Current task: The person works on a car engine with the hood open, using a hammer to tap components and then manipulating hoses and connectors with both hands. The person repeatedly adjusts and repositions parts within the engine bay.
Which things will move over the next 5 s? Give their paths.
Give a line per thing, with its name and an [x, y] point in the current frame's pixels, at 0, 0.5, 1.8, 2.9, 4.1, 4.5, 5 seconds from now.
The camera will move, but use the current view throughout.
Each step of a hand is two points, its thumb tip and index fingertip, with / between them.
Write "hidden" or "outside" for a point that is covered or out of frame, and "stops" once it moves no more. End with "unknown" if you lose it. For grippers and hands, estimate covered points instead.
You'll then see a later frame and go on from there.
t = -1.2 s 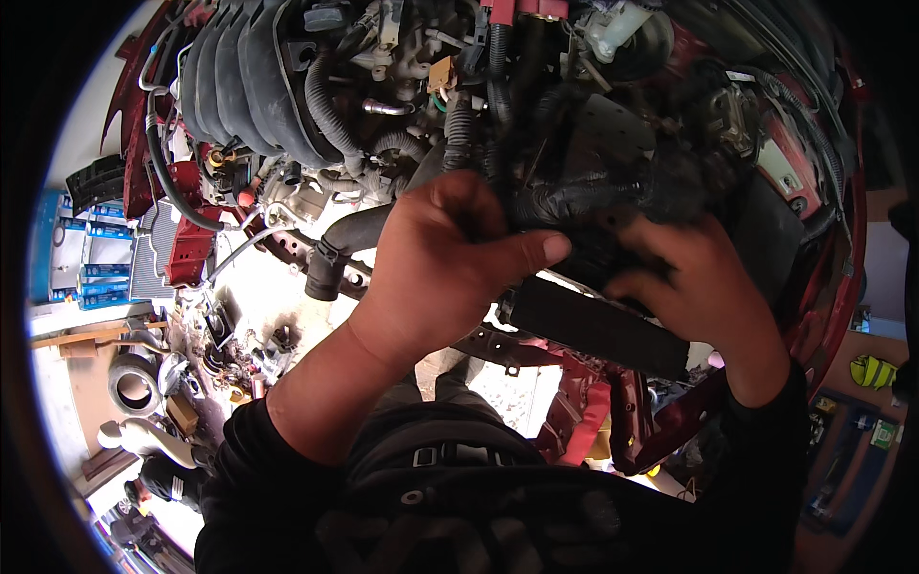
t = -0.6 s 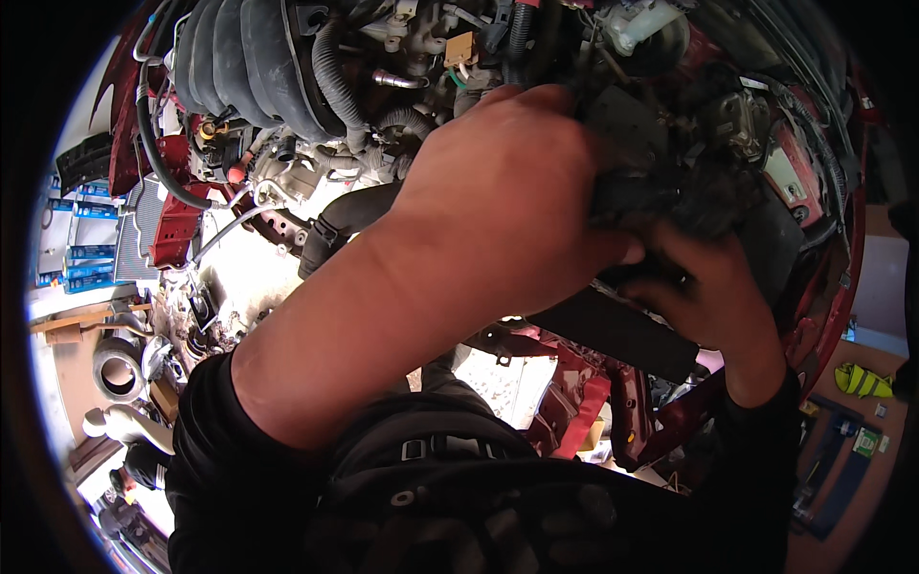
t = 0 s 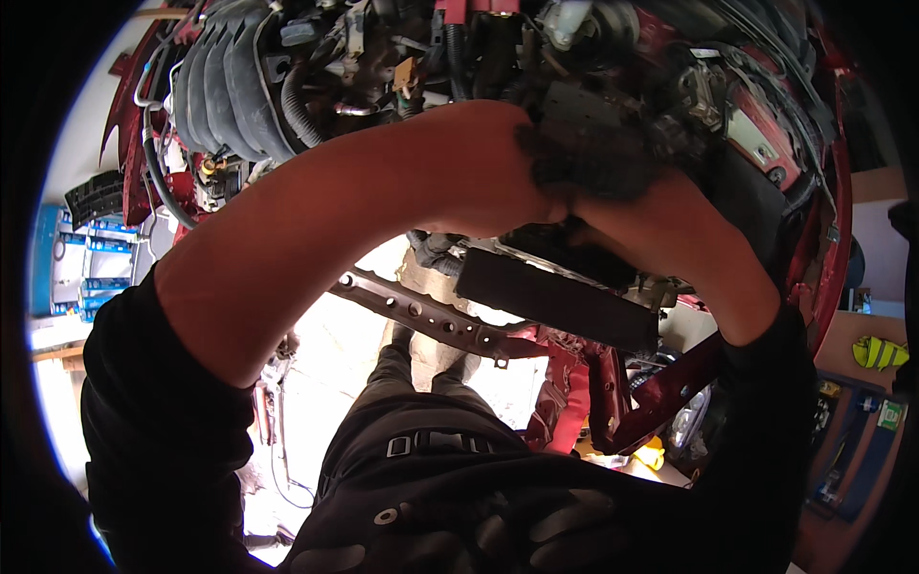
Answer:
black plastic connector: [603, 166] [555, 154] [574, 159] [596, 180] [433, 301] [439, 335] [469, 342]
left hand: [553, 221]/[529, 173] [517, 212]/[500, 170] [523, 202]/[514, 160] [539, 206]/[522, 177] [404, 358]/[406, 299] [412, 357]/[412, 310] [440, 359]/[417, 332]
right hand: [576, 230]/[568, 203] [571, 219]/[549, 212] [549, 251]/[554, 209] [548, 272]/[543, 210] [422, 342]/[399, 309] [419, 376]/[457, 349] [437, 372]/[466, 389]

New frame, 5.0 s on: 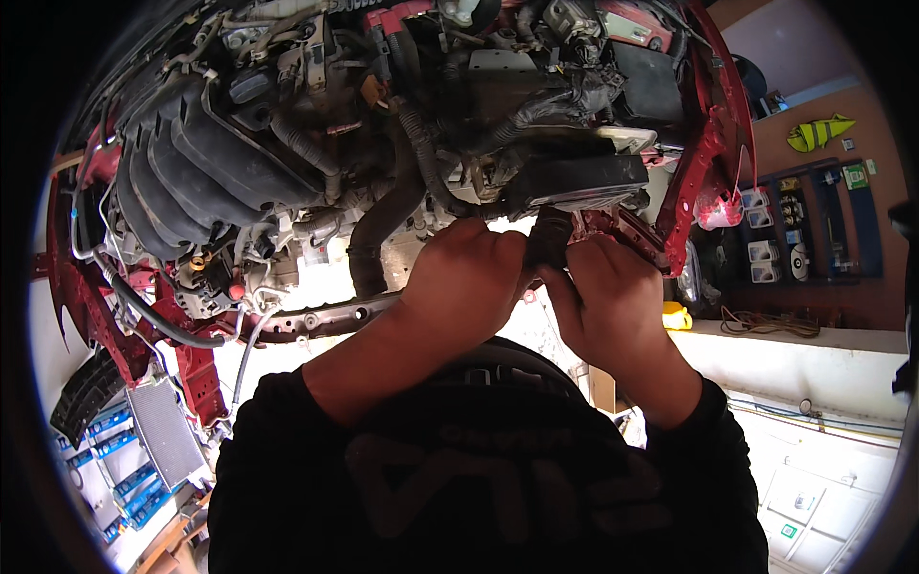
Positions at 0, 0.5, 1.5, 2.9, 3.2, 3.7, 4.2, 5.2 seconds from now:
black plastic connector: [547, 241] [536, 268] [546, 258] [521, 223] [543, 236] [556, 237] [519, 273] [535, 263]
left hand: [525, 277]/[500, 264] [515, 304]/[495, 279] [526, 292]/[511, 274] [508, 245]/[517, 253] [522, 256]/[519, 250] [539, 270]/[521, 264] [487, 287]/[501, 263] [511, 298]/[513, 264]
right hand: [541, 274]/[572, 267] [542, 303]/[549, 240] [543, 287]/[568, 264] [555, 265]/[568, 211] [541, 258]/[573, 236] [565, 252]/[572, 218] [523, 308]/[543, 247] [528, 291]/[560, 234]

